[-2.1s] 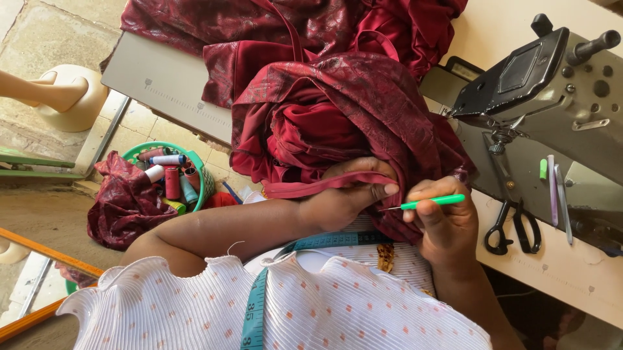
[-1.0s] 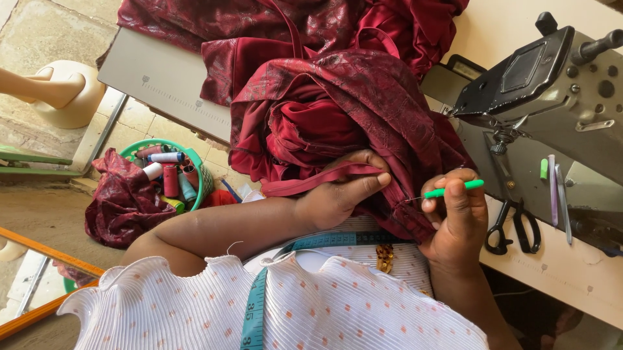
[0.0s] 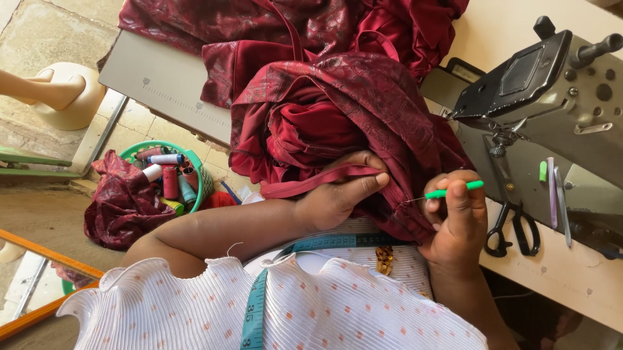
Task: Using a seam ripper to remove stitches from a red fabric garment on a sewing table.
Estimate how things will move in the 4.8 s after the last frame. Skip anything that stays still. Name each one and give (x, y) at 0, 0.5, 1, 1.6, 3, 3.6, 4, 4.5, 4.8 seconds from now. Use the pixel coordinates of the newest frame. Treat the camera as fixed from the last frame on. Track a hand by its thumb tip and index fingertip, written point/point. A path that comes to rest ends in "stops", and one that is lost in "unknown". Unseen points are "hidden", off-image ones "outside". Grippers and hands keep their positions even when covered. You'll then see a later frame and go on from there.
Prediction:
green seam ripper: (447, 192) (432, 196) (446, 193) (446, 195) (434, 190) (427, 195) (466, 195) (436, 197) (503, 204)
left hand: (390, 176)/(390, 176) (391, 174)/(391, 174) (396, 175)/(395, 176) (395, 175)/(395, 176) (392, 175)/(393, 174) (392, 176)/(393, 174) (394, 211)/(406, 194) (385, 229)/(407, 225) (373, 186)/(384, 169)
right hand: (463, 183)/(447, 187) (443, 187)/(431, 192) (459, 183)/(445, 188) (461, 184)/(446, 190) (448, 176)/(432, 185) (438, 181)/(424, 189) (486, 186)/(462, 193) (416, 260)/(415, 205) (483, 226)/(488, 220)

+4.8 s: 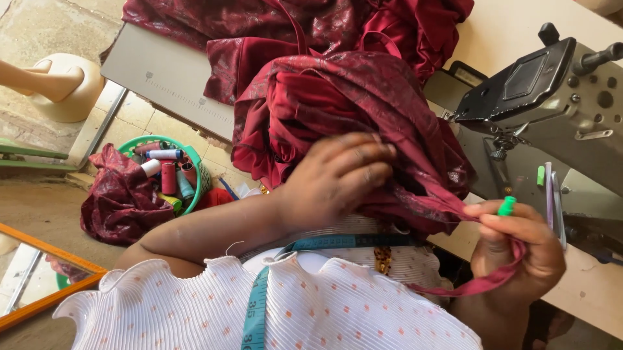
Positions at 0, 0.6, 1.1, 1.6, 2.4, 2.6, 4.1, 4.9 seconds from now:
green seam ripper: (506, 206) (528, 220) (442, 258) (510, 206) (567, 210) (569, 212) outside (540, 129)
dark red patterned garment: (334, 97) (345, 90) (364, 94) (361, 83) (347, 78) (347, 78) (362, 73) (348, 80)
left hand: (380, 185)/(390, 168) (331, 111)/(338, 90) (380, 16)/(398, 23) (303, 37)/(332, 14) (368, 121)/(362, 88) (366, 120)/(355, 83) (438, 195)/(414, 170) (423, 184)/(412, 183)
right hand: (487, 227)/(491, 222) (509, 242)/(513, 238) (439, 282)/(438, 274) (512, 238)/(506, 219) (581, 247)/(566, 224) (593, 250)/(573, 225) outside (494, 147)/(560, 93)

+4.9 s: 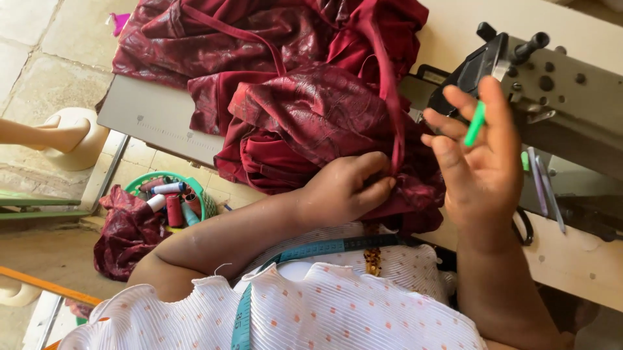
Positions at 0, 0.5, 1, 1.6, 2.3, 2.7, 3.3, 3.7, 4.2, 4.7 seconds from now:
green seam ripper: (478, 119) (440, 187) (435, 188) (441, 194) (436, 198) (403, 210) (363, 235) (423, 200) (424, 231) (452, 199)
left hand: (391, 183)/(381, 184) (386, 184)/(386, 188) (391, 222)/(381, 221) (390, 208)/(390, 208) (396, 207)/(392, 194) (385, 199)/(379, 194) (385, 228)/(374, 205) (378, 191)/(387, 184) (374, 194)/(378, 188) (384, 208)/(382, 217)
right hand: (442, 141)/(489, 85) (420, 194)/(428, 179) (423, 200)/(430, 170) (431, 198)/(431, 172) (431, 209)/(432, 180) (402, 235)/(392, 199) (367, 256)/(348, 232) (421, 216)/(424, 184) (426, 240)/(422, 217) (456, 210)/(448, 187)

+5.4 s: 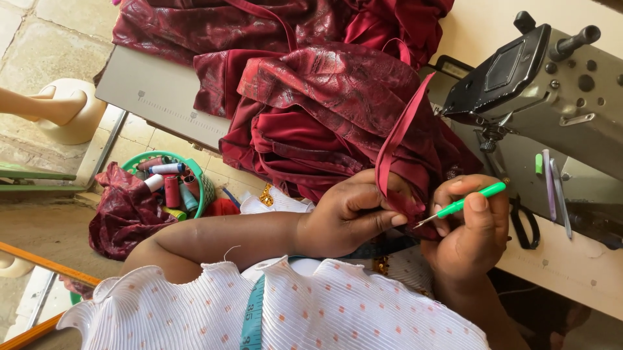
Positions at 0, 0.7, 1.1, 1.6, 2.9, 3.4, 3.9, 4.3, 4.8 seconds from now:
green seam ripper: (461, 203) (463, 203) (451, 198) (448, 191) (466, 213) (464, 210) (464, 210) (458, 204) (457, 204)
dark red patterned garment: (323, 92) (324, 92) (323, 91) (326, 91) (327, 108) (324, 98) stops
right hand: (474, 199)/(454, 194) (482, 201)/(461, 195) (458, 195)/(447, 185) (461, 184)/(436, 187) (481, 207)/(458, 206) (474, 202)/(461, 206) (471, 202)/(459, 208) (467, 195)/(454, 200) (465, 196)/(455, 202)

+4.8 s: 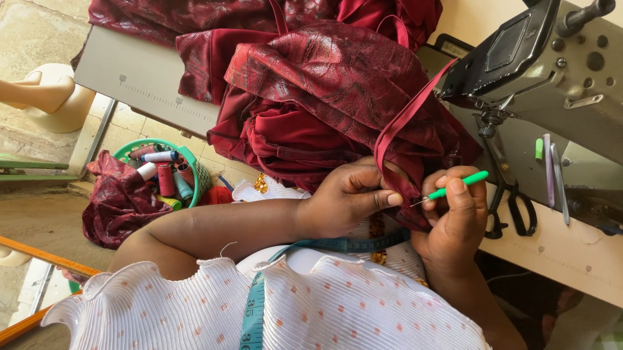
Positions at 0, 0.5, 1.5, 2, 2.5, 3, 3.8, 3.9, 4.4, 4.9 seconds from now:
green seam ripper: (451, 189) (438, 190) (443, 202) (451, 188) (448, 185) (446, 186) (438, 190) (438, 190) (437, 202) (456, 198)
right hand: (458, 180)/(448, 187) (448, 180)/(438, 187) (449, 194)/(435, 197) (459, 180)/(446, 186) (455, 177)/(443, 183) (454, 177)/(443, 182) (435, 185)/(428, 188) (433, 187)/(427, 188) (438, 196)/(428, 199) (464, 188)/(452, 191)

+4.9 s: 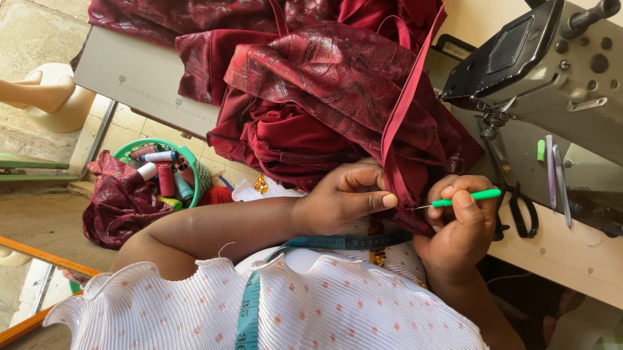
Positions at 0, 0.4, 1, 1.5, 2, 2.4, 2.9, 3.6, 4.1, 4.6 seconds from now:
green seam ripper: (458, 200) (448, 196) (463, 189) (440, 263) (461, 165) (463, 149) (429, 150) (389, 152) (383, 181) (385, 186)
dark red patterned garment: (313, 77) (314, 76) (316, 76) (316, 72) (309, 70) (302, 63) (292, 69) stops
left hand: (402, 202)/(398, 204) (403, 201)/(399, 204) (407, 200)/(408, 190) (433, 174)/(431, 168) (387, 149)/(398, 142) (413, 150)/(416, 146) (381, 119)/(384, 123) (381, 112)/(386, 105) (374, 132)/(383, 112) (376, 131)/(383, 110)
right hand: (465, 191)/(454, 194) (454, 188)/(443, 195) (472, 178)/(459, 182) (441, 285)/(421, 275) (437, 178)/(449, 156) (454, 167)/(478, 137) (398, 186)/(398, 174) (393, 154)/(382, 160) (389, 163)/(382, 162) (387, 164)/(381, 165)

